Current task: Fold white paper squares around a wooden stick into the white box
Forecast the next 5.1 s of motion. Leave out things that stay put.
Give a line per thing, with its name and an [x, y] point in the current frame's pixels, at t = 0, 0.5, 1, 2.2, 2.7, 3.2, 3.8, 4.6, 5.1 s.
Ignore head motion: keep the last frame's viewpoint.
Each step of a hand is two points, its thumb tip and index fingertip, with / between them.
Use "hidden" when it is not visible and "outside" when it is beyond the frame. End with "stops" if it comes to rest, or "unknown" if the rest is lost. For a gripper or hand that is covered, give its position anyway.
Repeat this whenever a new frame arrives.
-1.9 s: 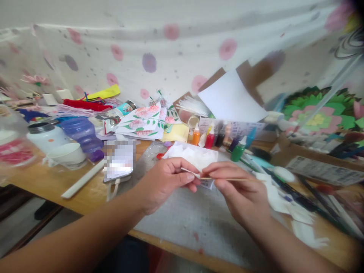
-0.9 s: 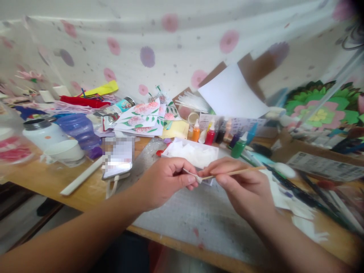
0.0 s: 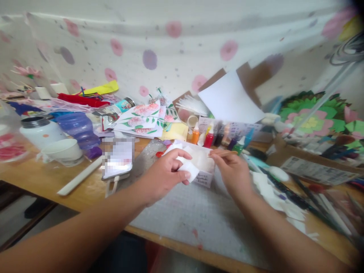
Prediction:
thin wooden stick: [223, 155] [220, 181] [224, 173] [224, 172] [224, 177] [227, 172] [227, 173] [227, 181] [229, 174]
white paper square: [188, 169] [191, 169] [192, 172] [194, 176] [193, 175] [194, 177] [193, 175] [193, 172] [196, 174]
left hand: [191, 174]/[190, 162] [196, 173]/[190, 163] [196, 176]/[196, 169] [195, 174]/[194, 164] [196, 174]/[193, 165] [193, 172]/[194, 168] [196, 175]/[193, 168] [197, 175]/[190, 166] [198, 175]/[190, 165]
right hand: [213, 153]/[212, 157] [205, 184]/[199, 184] [210, 175]/[207, 177] [211, 176]/[211, 176] [207, 179]/[201, 180] [214, 176]/[214, 176] [213, 177]/[211, 177] [208, 181]/[203, 181] [212, 175]/[208, 176]

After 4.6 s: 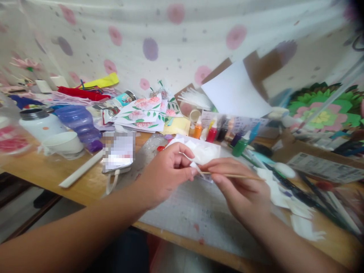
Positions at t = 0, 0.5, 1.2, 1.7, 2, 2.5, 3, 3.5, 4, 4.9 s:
thin wooden stick: [233, 176] [235, 169] [234, 172] [235, 173] [234, 169] [235, 170] [234, 172] [234, 169] [236, 165] [239, 160]
white paper square: [195, 167] [199, 168] [198, 172] [199, 175] [201, 174] [201, 175] [198, 175] [199, 175] [199, 173] [202, 164]
right hand: [212, 176]/[206, 176] [216, 170]/[212, 170] [213, 172]/[208, 173] [213, 174]/[210, 172] [215, 170]/[211, 169] [215, 171]/[211, 169] [213, 172]/[210, 170] [215, 170]/[212, 169] [219, 168]/[218, 168] [222, 162]/[220, 160]

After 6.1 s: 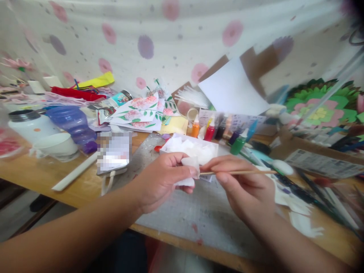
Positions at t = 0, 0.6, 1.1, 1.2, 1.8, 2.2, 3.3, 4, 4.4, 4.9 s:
thin wooden stick: [238, 173] [237, 173] [237, 173] [237, 173] [238, 173] [238, 174] [234, 164] [233, 147] [236, 147] [209, 172]
white paper square: [190, 170] [190, 170] [190, 170] [190, 170] [190, 170] [190, 170] [194, 165] [189, 162] [185, 157] [184, 156]
left hand: [204, 172]/[198, 178] [203, 170]/[199, 177] [202, 169]/[198, 176] [202, 170]/[198, 176] [203, 170]/[198, 175] [203, 170]/[197, 176] [198, 163]/[188, 167] [193, 165]/[185, 168] [186, 156]/[190, 153] [193, 161]/[193, 154]
right hand: [216, 177]/[214, 175] [215, 175]/[213, 175] [215, 176]/[213, 174] [215, 175]/[213, 175] [216, 177]/[213, 176] [215, 175]/[212, 176] [214, 164]/[211, 165] [219, 146]/[217, 150] [222, 146]/[219, 148] [199, 175]/[194, 178]

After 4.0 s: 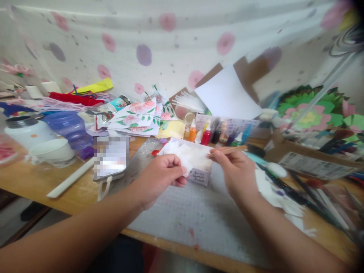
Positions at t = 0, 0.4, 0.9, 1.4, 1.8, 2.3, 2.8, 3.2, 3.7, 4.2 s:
thin wooden stick: [227, 152] [230, 151] [204, 177] [229, 152] [225, 170] [223, 178] [222, 179] [221, 181] [235, 179] [222, 185]
white paper square: [185, 166] [182, 162] [181, 161] [182, 161] [189, 172] [190, 174] [185, 176] [185, 176] [187, 179] [187, 182]
left hand: [190, 169]/[181, 172] [183, 161]/[187, 158] [190, 165]/[189, 158] [187, 172]/[188, 161] [194, 175]/[193, 178] [195, 173]/[191, 179] [191, 179]/[189, 181] [193, 180]/[190, 180] [192, 178]/[192, 181] [191, 182]/[190, 185]
right hand: [214, 150]/[213, 154] [217, 150]/[215, 152] [194, 179]/[189, 183] [216, 153]/[213, 156] [211, 174]/[211, 169] [206, 179]/[204, 179] [206, 181]/[204, 180] [203, 182]/[197, 183] [210, 182]/[208, 181] [204, 187]/[200, 186]

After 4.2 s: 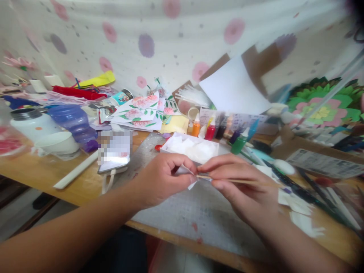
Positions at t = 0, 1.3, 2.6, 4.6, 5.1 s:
thin wooden stick: [230, 180] [225, 175] [232, 144] hidden outside
white paper square: [191, 177] [188, 175] [178, 145] hidden hidden
left hand: [195, 177]/[194, 180] [197, 176]/[193, 175] [180, 149]/[183, 141] unknown
right hand: [210, 182]/[206, 180] [206, 177]/[202, 178] [218, 143]/[217, 148] unknown

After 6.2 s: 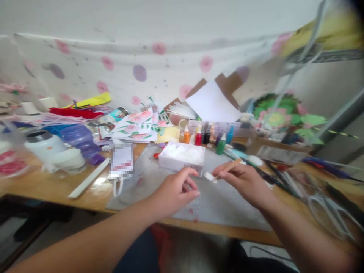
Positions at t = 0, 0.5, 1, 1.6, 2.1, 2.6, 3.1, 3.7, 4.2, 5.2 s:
thin wooden stick: [229, 168] [192, 165] [191, 170] [194, 170] [193, 172] [195, 173] stops
white paper square: [209, 177] [171, 180] [176, 186] [178, 185] stops
left hand: [197, 195]/[197, 180] [171, 179]/[168, 186] [175, 185]/[172, 191] [178, 181]/[176, 183] [179, 183]/[177, 181] [180, 182]/[179, 178] [178, 181]/[177, 173] [179, 181]/[177, 173] [178, 178]/[175, 176] [179, 178]/[176, 181]
right hand: [216, 172]/[215, 180] [187, 169]/[184, 171] [184, 174]/[180, 177] [187, 174]/[182, 175] [186, 175]/[180, 179] [185, 176]/[181, 181] [187, 173]/[181, 177] stops

